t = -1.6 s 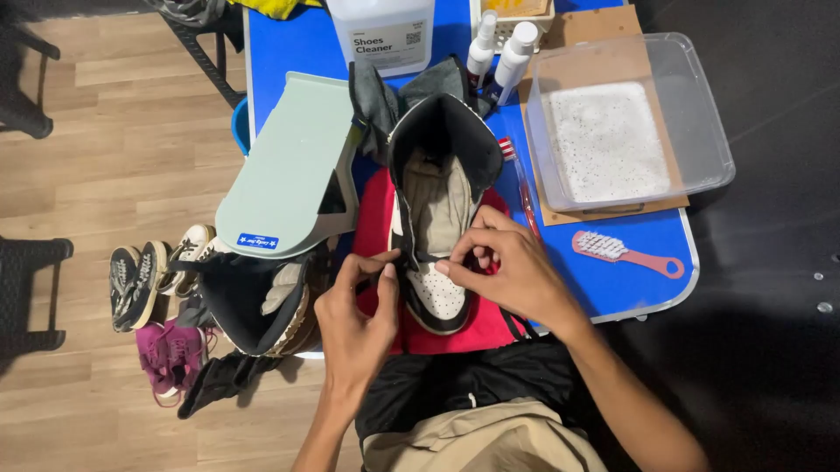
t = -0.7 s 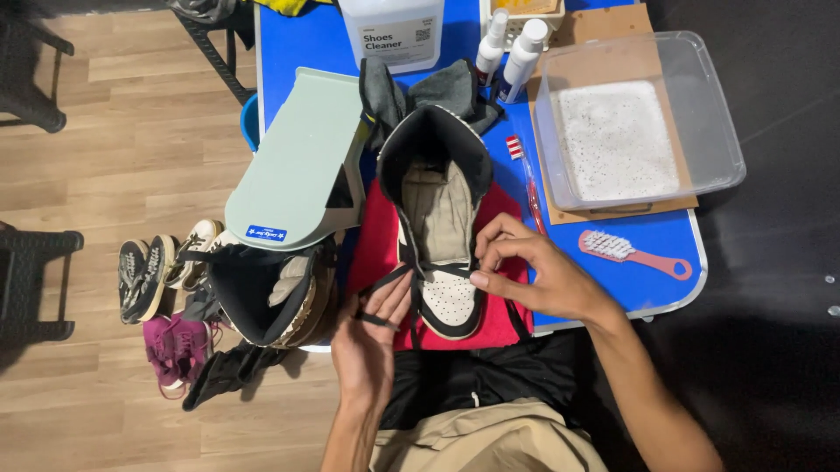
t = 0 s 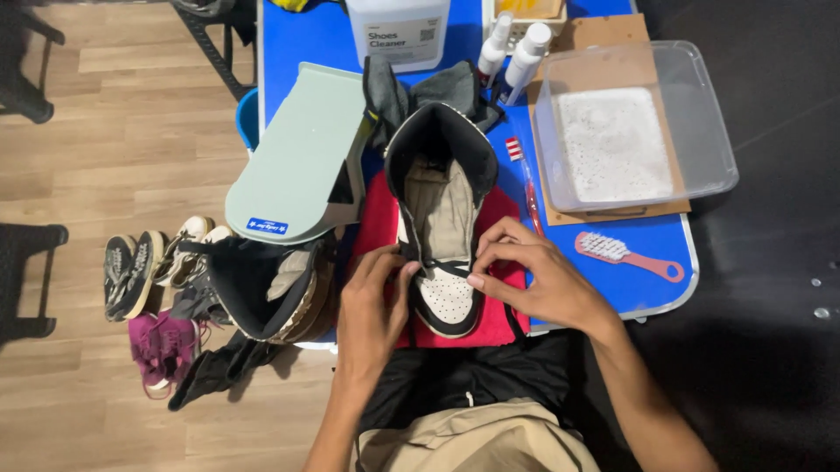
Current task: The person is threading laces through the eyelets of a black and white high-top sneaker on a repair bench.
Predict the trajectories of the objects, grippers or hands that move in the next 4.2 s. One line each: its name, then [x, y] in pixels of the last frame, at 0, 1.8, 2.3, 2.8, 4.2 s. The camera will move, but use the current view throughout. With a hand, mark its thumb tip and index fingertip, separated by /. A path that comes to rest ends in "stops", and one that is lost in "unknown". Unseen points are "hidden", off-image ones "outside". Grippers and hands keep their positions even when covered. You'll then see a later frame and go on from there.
black shoelace: [427, 266] hidden hidden [419, 262] [471, 255]
right hand: [474, 283]/[476, 280] [472, 247]/[490, 220] [469, 249]/[486, 224] [487, 268]/[483, 259] [488, 248]/[482, 249]

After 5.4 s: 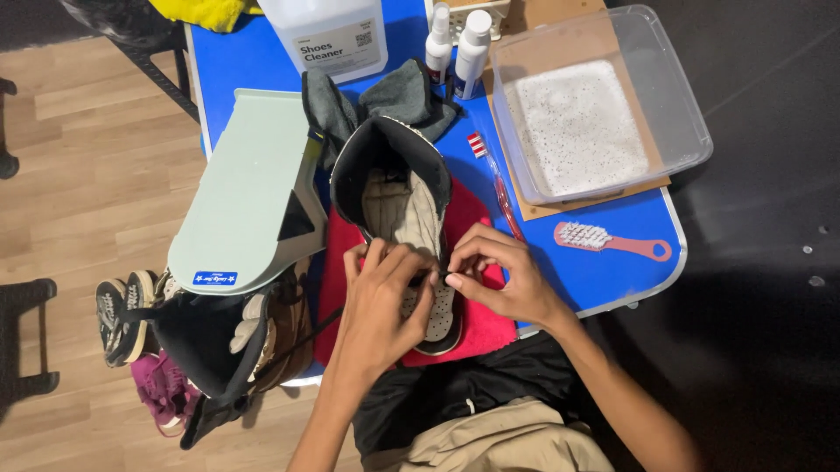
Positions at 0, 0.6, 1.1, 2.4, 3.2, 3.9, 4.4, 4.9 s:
black shoelace: [430, 273] [419, 280] [392, 287] [383, 294] [381, 291] [381, 290] [380, 299] [380, 302]
left hand: [435, 279]/[436, 278] [397, 294]/[399, 276] [373, 294]/[371, 287] [382, 284]/[382, 287] [374, 281]/[384, 294] [372, 285]/[377, 300] [376, 283]/[375, 291] [375, 283]/[383, 297]
right hand: [447, 279]/[448, 272] [451, 281]/[453, 280] [401, 293]/[406, 273] [390, 278]/[397, 279] [389, 275]/[404, 284] [390, 274]/[407, 285] [387, 281]/[406, 290] [394, 282]/[394, 287]

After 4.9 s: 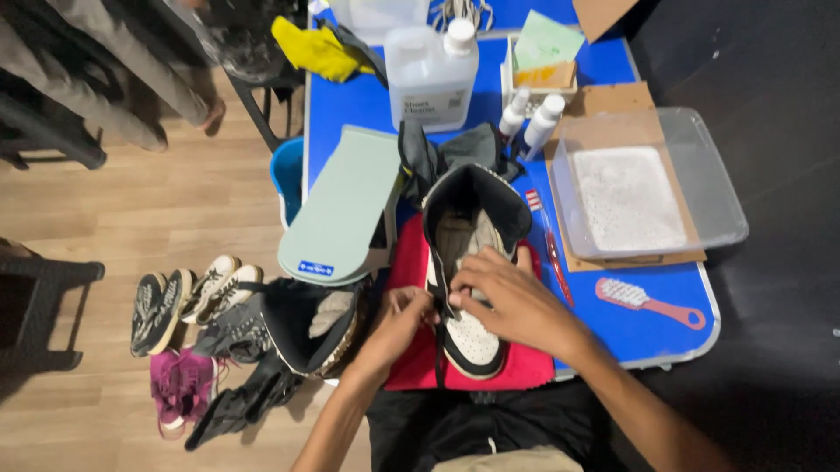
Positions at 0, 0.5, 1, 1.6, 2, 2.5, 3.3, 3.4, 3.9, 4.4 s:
black shoelace: [441, 315] [449, 303] [454, 302] [457, 304] [459, 299] [448, 300] stops
right hand: [460, 297]/[459, 302] [491, 310]/[493, 292] [506, 308]/[513, 294] [517, 293]/[513, 293] [484, 300]/[488, 288] [463, 295]/[466, 299] [455, 296]/[464, 301] [461, 290]/[466, 289] [463, 294]/[463, 299] [457, 295]/[459, 291]

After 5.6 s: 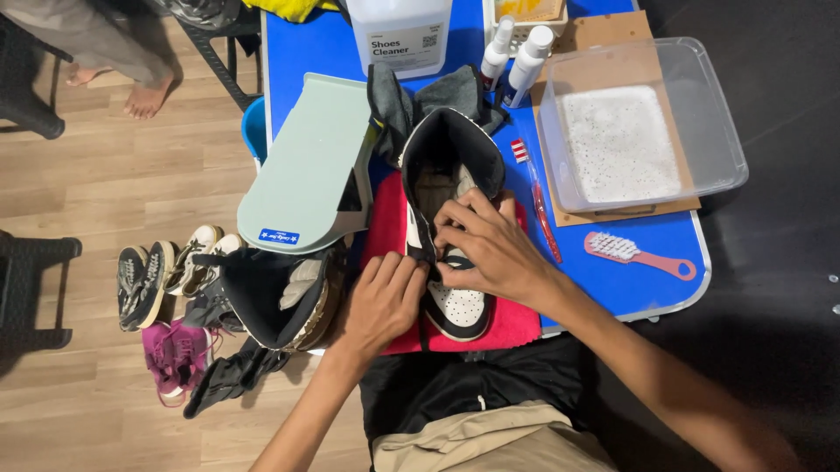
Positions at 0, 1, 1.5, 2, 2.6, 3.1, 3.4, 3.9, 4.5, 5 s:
black shoelace: [433, 269] [431, 267] [424, 272] [426, 273] [428, 268] [477, 257] [464, 259] [441, 261] [431, 266] [431, 266]
left hand: [422, 271]/[419, 275] [425, 264]/[419, 267] [418, 266]/[421, 272] [421, 267]/[422, 276] [422, 264]/[420, 273] [469, 263]/[468, 249] [457, 254]/[450, 254] [408, 263]/[409, 247] [414, 265]/[412, 274] [414, 269]/[412, 276]
right hand: [440, 262]/[449, 257] [443, 263]/[444, 263] [435, 260]/[444, 265] [439, 256]/[449, 266] [455, 246]/[445, 242] [492, 257]/[489, 250] [483, 271]/[486, 252] stops

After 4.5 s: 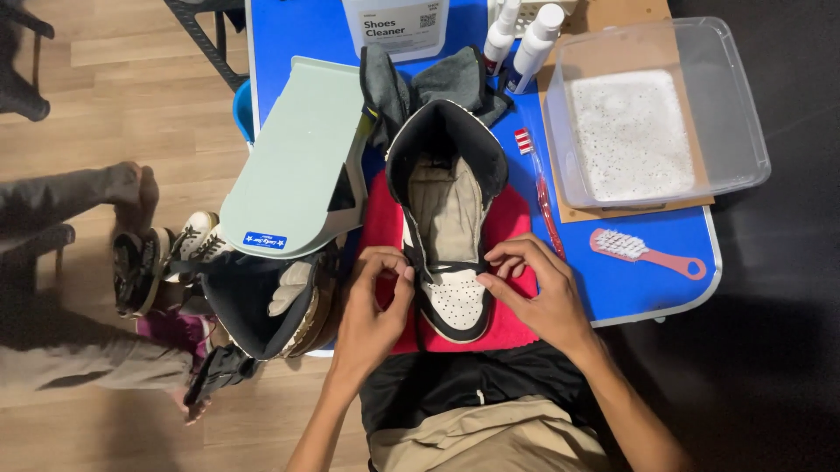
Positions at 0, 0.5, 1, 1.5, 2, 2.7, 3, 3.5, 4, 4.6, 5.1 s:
left hand: [410, 268]/[408, 277] [410, 272]/[408, 279] [438, 287]/[411, 274] [432, 287]/[414, 275] [423, 285]/[418, 278] [419, 300]/[416, 290] [404, 309]/[407, 314] [452, 293]/[408, 253] [436, 287]/[416, 264] [393, 283]/[404, 292] [418, 304]/[415, 294]
right hand: [482, 277]/[487, 258] [483, 278]/[488, 258] [472, 277]/[496, 243] [484, 274]/[500, 248] [479, 277]/[493, 249] [479, 277]/[494, 247] [479, 279]/[495, 251] [487, 271]/[497, 253] [492, 272]/[503, 249] [491, 284]/[497, 262] [492, 284]/[500, 258]

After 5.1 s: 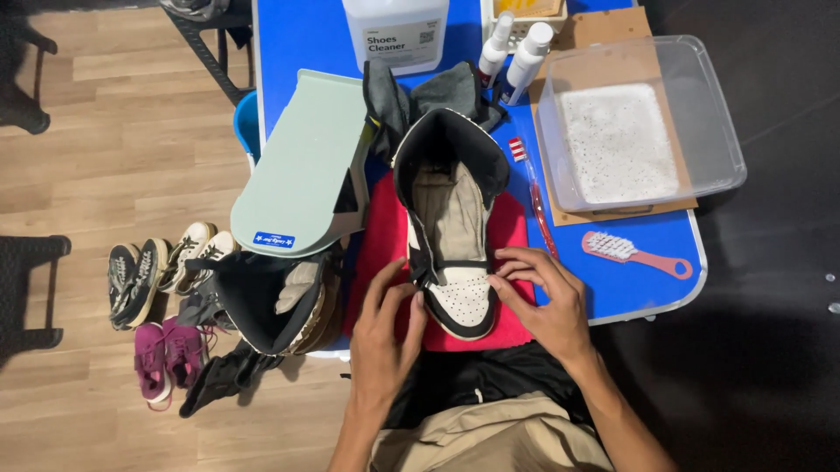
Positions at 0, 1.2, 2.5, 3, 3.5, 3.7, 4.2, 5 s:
black shoelace: [424, 271] [415, 278] [376, 347] [360, 371] [358, 381] [385, 355] [451, 382] [437, 345]
left hand: [419, 301]/[416, 292] [393, 351]/[403, 360] [313, 372]/[325, 352] [313, 387]/[313, 386] [328, 428]/[338, 405] [369, 445]/[379, 393] [458, 379]/[451, 382] [398, 359]/[399, 354]
right hand: [489, 282]/[497, 257] [507, 275]/[503, 267] [702, 435]/[705, 442] unknown

